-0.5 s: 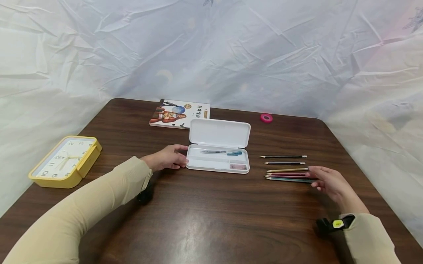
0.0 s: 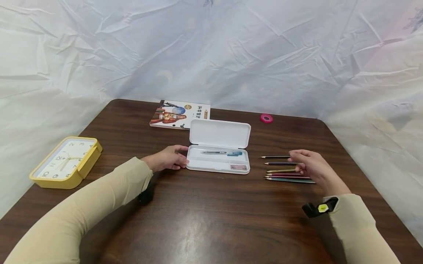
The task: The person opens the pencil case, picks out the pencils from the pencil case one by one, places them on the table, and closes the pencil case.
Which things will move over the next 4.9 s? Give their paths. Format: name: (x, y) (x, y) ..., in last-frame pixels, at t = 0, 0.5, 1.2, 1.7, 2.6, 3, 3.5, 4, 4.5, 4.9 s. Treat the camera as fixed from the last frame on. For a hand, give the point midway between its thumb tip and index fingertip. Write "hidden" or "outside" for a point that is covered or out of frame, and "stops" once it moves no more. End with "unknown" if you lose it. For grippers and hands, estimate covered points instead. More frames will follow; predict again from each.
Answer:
dark blue pencil: hidden hidden hidden hidden hidden (222, 155) (235, 142) (262, 135) (281, 132) (285, 139)
right hand: (293, 154) (272, 148) (242, 156) (237, 159) (237, 163) (239, 158) (258, 139) (286, 133) (307, 131) (308, 136)

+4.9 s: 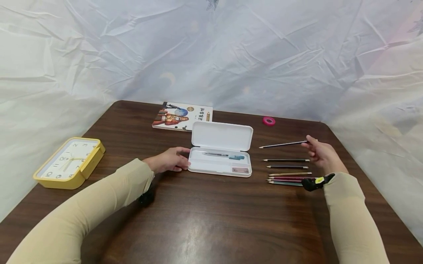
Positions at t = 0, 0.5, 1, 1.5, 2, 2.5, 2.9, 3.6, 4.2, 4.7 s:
dark blue pencil: (286, 144) (287, 150) (288, 152) (288, 155) stops
right hand: (310, 139) (307, 145) (312, 148) (314, 151) (313, 148) (293, 140) (271, 137) (256, 134) (257, 135) (253, 156)

